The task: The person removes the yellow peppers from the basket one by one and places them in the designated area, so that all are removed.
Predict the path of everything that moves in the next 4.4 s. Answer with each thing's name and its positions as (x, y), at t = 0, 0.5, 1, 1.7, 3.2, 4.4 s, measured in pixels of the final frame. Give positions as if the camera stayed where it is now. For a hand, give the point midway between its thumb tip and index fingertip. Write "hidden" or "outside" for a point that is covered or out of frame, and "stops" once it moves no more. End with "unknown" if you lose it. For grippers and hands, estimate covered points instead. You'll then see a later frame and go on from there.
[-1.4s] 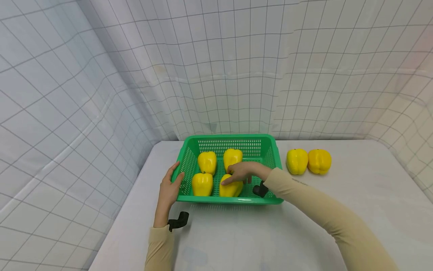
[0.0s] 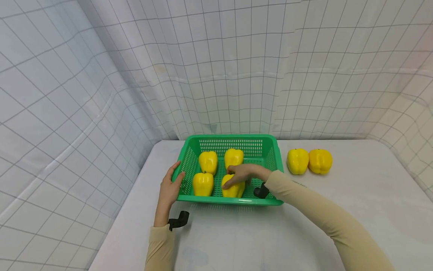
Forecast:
yellow bell pepper: (233, 186) (234, 185) (233, 182) (233, 175) (243, 158) (259, 152)
right hand: (217, 181) (218, 178) (218, 175) (220, 167) (232, 150) (250, 143)

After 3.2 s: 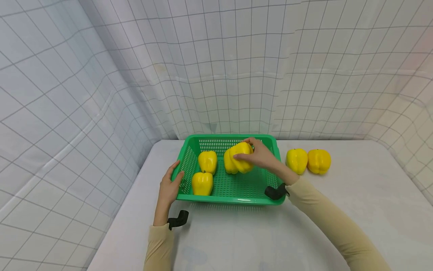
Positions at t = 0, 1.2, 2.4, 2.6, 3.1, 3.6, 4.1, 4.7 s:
yellow bell pepper: (242, 157) (259, 152) (287, 152) (291, 152) (302, 150) (314, 151) (325, 153) (339, 155)
right hand: (232, 150) (250, 142) (281, 142) (285, 142) (297, 142) (310, 143) (321, 145) (334, 147)

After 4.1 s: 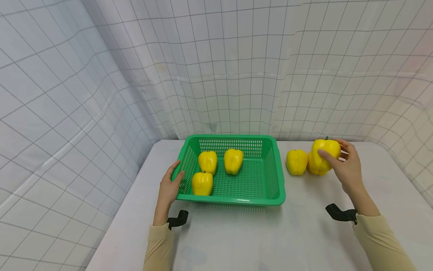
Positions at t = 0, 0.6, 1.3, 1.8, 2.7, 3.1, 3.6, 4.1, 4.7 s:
yellow bell pepper: (326, 154) (339, 156) (345, 159) (343, 161) (341, 164) stops
right hand: (321, 146) (334, 148) (341, 151) (341, 154) (342, 158) (344, 158) (341, 147) (304, 133) (253, 140)

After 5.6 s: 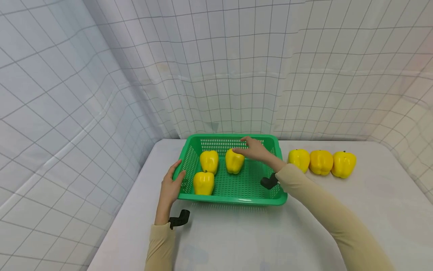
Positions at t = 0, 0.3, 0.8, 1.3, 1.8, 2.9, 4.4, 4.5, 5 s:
yellow bell pepper: (235, 161) (235, 161) (234, 161) (234, 161) (237, 168) (245, 167) (298, 158) (301, 161) (305, 177)
right hand: (230, 145) (227, 146) (224, 149) (224, 153) (226, 160) (233, 161) (287, 150) (290, 152) (294, 168)

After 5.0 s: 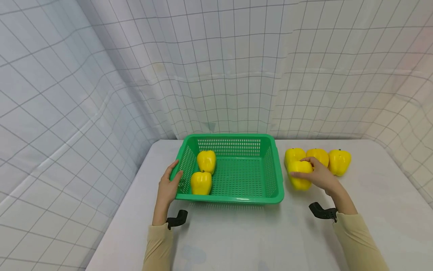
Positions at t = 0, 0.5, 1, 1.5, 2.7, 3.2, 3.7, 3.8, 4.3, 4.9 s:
yellow bell pepper: (301, 175) (301, 185) stops
right hand: (290, 167) (291, 177) (291, 176) (294, 168) (227, 156) (204, 164) (192, 173) (190, 175) (188, 177) (196, 177)

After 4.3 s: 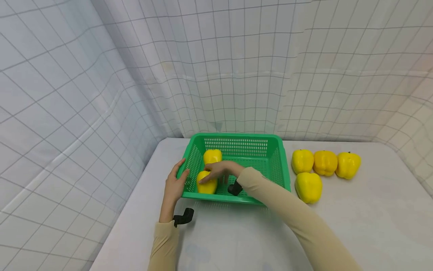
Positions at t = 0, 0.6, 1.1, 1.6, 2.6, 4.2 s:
yellow bell pepper: (207, 182) (215, 183) (223, 182) (228, 175) (269, 164) (336, 187)
right hand: (195, 176) (202, 176) (209, 176) (216, 167) (257, 154) (329, 178)

